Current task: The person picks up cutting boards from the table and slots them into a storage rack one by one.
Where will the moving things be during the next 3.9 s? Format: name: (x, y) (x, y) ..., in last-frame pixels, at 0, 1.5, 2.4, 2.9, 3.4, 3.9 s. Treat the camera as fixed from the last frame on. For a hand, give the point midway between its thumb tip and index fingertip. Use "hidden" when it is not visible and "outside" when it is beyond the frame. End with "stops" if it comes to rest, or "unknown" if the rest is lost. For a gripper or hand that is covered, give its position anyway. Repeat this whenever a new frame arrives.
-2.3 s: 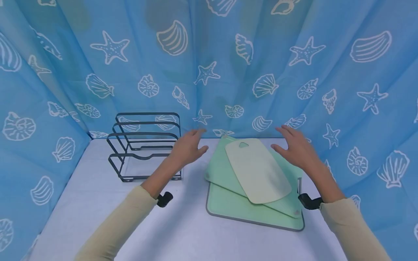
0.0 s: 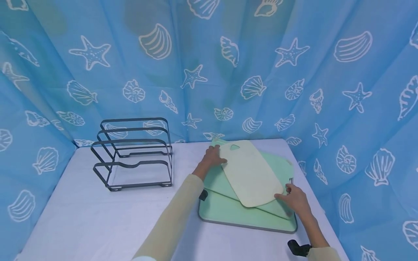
small cream cutting board: (250, 173) (249, 179) (246, 178) (244, 177) (243, 171) (242, 157)
left hand: (226, 152) (223, 157) (219, 156) (216, 156) (211, 152) (203, 143)
right hand: (281, 187) (278, 191) (279, 188) (280, 185) (281, 175) (283, 160)

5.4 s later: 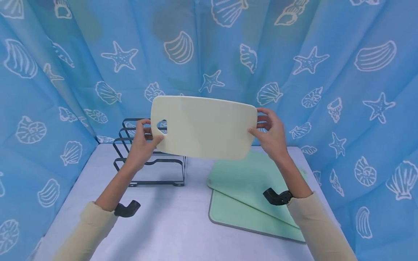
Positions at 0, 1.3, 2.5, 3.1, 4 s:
small cream cutting board: (204, 128) (165, 107) (155, 98) (156, 99) (154, 112)
left hand: (163, 129) (129, 113) (121, 98) (123, 100) (121, 111)
right hand: (253, 119) (215, 95) (202, 90) (201, 91) (197, 103)

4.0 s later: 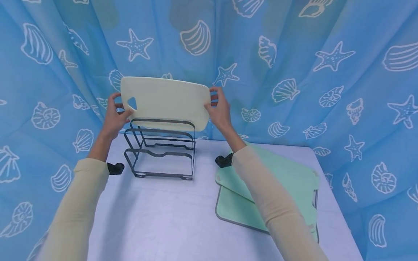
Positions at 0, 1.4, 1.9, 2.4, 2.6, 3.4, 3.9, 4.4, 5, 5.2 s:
small cream cutting board: (167, 104) (165, 120) (166, 125) (166, 128) stops
left hand: (133, 102) (136, 117) (137, 123) (138, 126) (138, 127) (137, 126) (122, 124) (114, 122) (147, 136) (158, 146)
right hand: (210, 98) (206, 111) (206, 116) (206, 120) (206, 121) (206, 122) (211, 128) (222, 135) (241, 151) (247, 154)

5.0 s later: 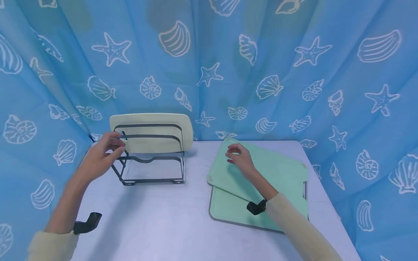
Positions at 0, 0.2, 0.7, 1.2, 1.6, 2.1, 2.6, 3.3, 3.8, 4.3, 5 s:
left hand: (131, 141) (143, 151) (180, 180) (208, 184) (216, 177) (220, 171) (221, 166) (220, 163) stops
right hand: (229, 150) (236, 153) (247, 166) (261, 175) (275, 177) (287, 181) (297, 186) (306, 188) (305, 186) (302, 188) (308, 186)

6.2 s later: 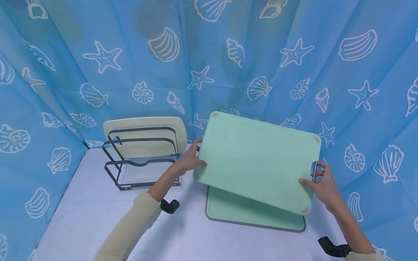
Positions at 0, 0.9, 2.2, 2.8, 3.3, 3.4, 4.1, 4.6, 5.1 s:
mint green cutting board with pink corners: (257, 162) (251, 144) (218, 119) (203, 110) (182, 103) (178, 102) (158, 96) (146, 93) (140, 93)
left hand: (208, 150) (192, 136) (156, 120) (142, 114) (127, 109) (123, 108) (105, 102) (97, 99) (92, 101)
right hand: (308, 169) (306, 149) (278, 122) (262, 113) (244, 104) (240, 103) (221, 95) (209, 93) (203, 94)

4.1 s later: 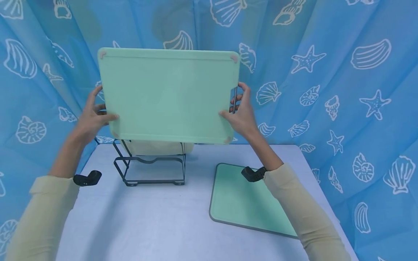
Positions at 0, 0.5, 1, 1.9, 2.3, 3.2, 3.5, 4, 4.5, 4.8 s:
mint green cutting board with pink corners: (170, 96) (159, 93) (153, 93) (149, 102) (150, 108) (148, 115) (147, 118) (148, 121) (149, 125) (150, 128)
left hand: (119, 100) (111, 97) (106, 98) (105, 107) (107, 114) (107, 123) (108, 126) (109, 127) (108, 127) (110, 131)
right hand: (231, 98) (220, 95) (214, 96) (208, 102) (207, 107) (205, 114) (204, 116) (204, 120) (205, 123) (205, 126)

